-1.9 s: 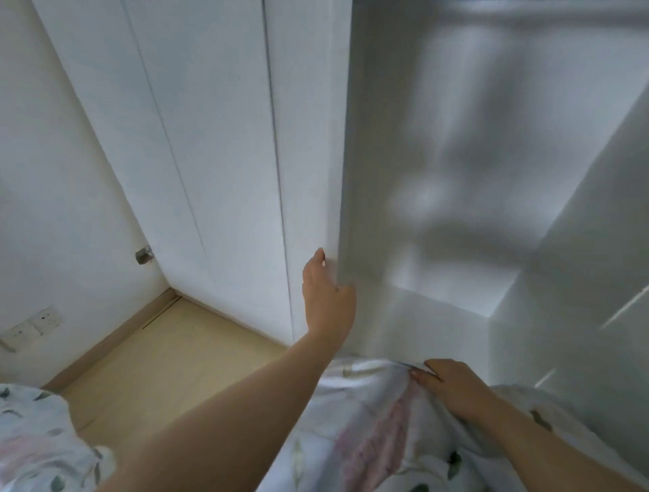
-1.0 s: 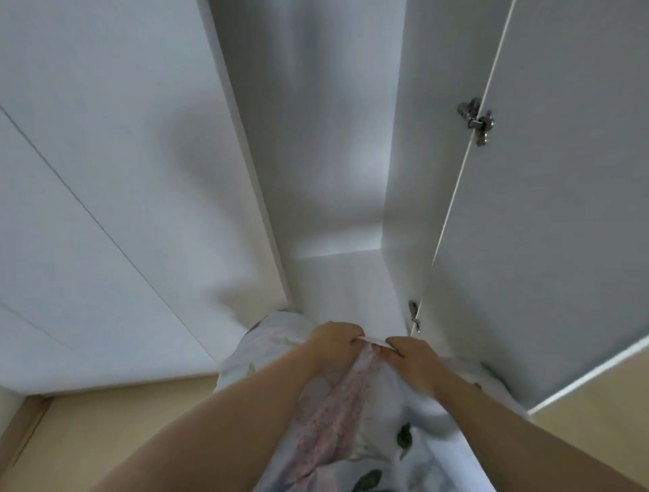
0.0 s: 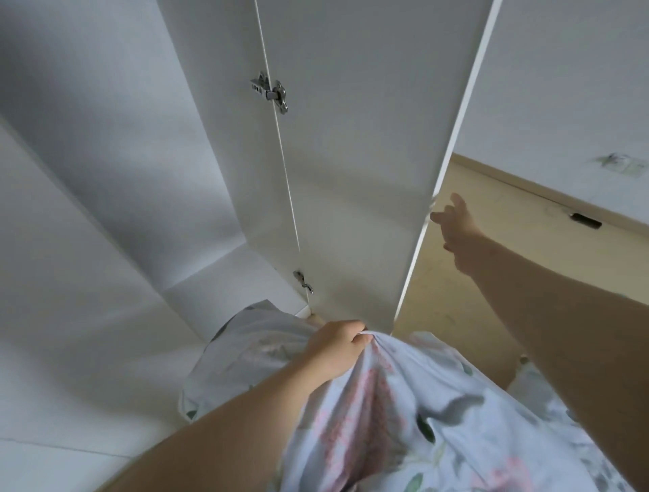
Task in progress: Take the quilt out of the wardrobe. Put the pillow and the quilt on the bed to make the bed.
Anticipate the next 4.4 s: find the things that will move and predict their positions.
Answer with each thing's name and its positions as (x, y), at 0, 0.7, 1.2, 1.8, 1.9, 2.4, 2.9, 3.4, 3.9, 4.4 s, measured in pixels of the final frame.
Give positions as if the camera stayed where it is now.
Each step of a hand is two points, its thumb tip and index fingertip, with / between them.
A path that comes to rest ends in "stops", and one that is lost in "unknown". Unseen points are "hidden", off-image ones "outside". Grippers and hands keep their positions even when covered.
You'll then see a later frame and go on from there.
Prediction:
floral pillow: (365, 421) (368, 417) (394, 387) (470, 274) (475, 254) (497, 188) (593, 169) outside outside outside
white wardrobe door with visible hinges: (370, 157) (291, 164) (249, 174) (249, 174) (249, 174) hidden hidden hidden hidden hidden
left hand: (366, 331)/(351, 347) (375, 333)/(357, 342) (416, 304)/(407, 318) (459, 204)/(452, 210) (468, 189)/(461, 193) (509, 145)/(502, 153) (612, 139)/(603, 146) outside outside outside
right hand: (432, 217)/(441, 196) (389, 288)/(359, 279) (430, 334)/(425, 326) (489, 216)/(499, 228) (499, 199)/(504, 211) (534, 152)/(538, 159) (632, 145)/(638, 152) outside outside outside

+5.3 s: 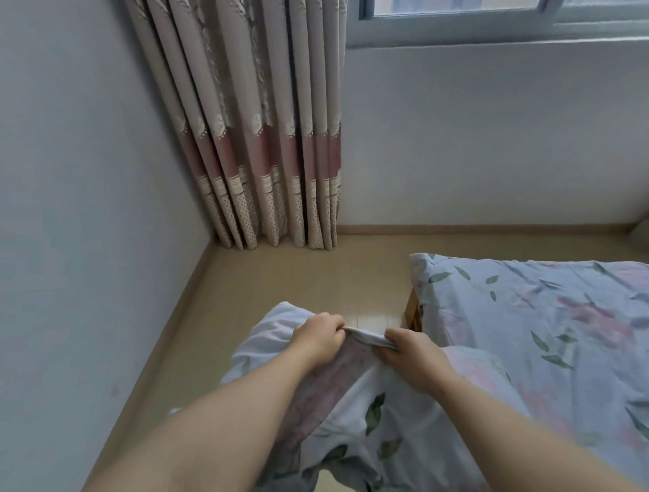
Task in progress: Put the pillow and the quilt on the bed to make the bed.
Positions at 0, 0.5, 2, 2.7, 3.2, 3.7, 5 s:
floral pillow: (365, 411) (388, 252) (487, 142) (599, 143) outside outside outside
left hand: (339, 327)/(341, 330) (366, 217)/(366, 225) (497, 126)/(495, 132) (618, 127)/(612, 133) outside outside outside
right hand: (373, 344)/(395, 356) (390, 218)/(406, 215) (507, 130)/(514, 129) (627, 134)/(636, 132) outside outside outside

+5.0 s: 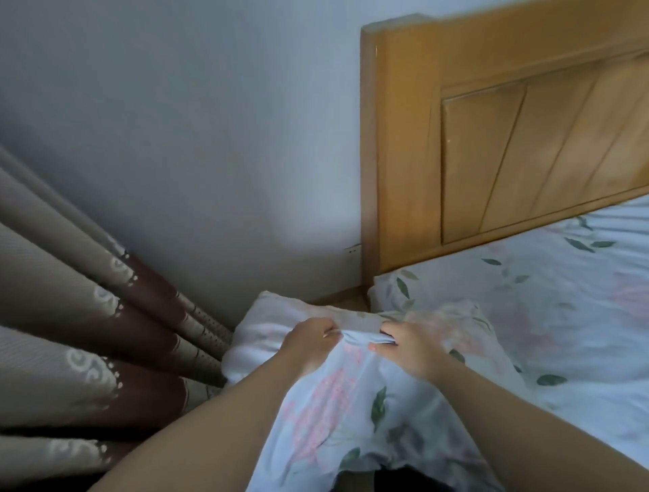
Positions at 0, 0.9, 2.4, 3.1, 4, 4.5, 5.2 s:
floral pillow: (370, 396) (527, 325) (499, 358) (495, 358) (578, 249) (546, 267) (588, 265)
left hand: (338, 328)/(336, 340) (504, 270)/(495, 279) (452, 314)/(438, 302) (450, 314)/(445, 314) (543, 213)/(553, 218) (505, 254)/(489, 246) (541, 258)/(518, 267)
right hand: (369, 340)/(394, 346) (528, 287)/(558, 289) (511, 340)/(520, 338) (515, 374)/(527, 349) outside (576, 307)/(598, 322) (635, 260)/outside

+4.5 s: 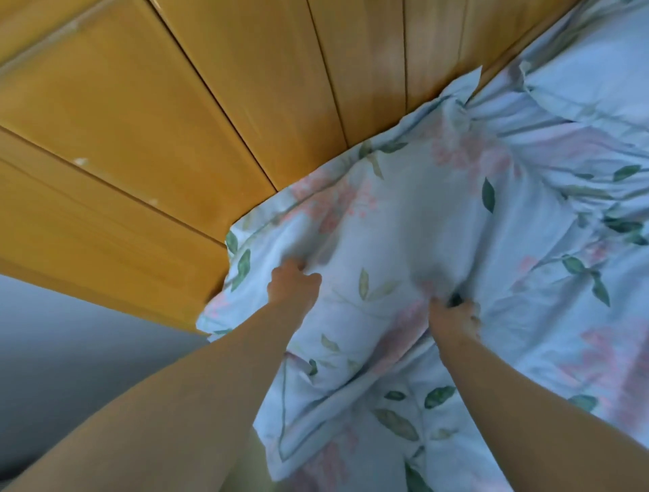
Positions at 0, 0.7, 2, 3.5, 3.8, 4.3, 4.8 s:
floral pillow: (380, 259) (418, 251) (455, 293) (460, 295) (445, 289) (460, 255) (447, 269)
left hand: (316, 273)/(302, 261) (356, 266)/(347, 274) (342, 295)/(338, 297) (412, 222)/(392, 233) (426, 207)/(410, 231) (396, 192)/(374, 185) (342, 244)/(339, 270)
right hand: (432, 297)/(465, 298) (466, 226)/(484, 213) (448, 391)/(449, 407) (556, 330)/(569, 345) (536, 274)/(531, 284) (536, 264)/(535, 272) (483, 384)/(490, 394)

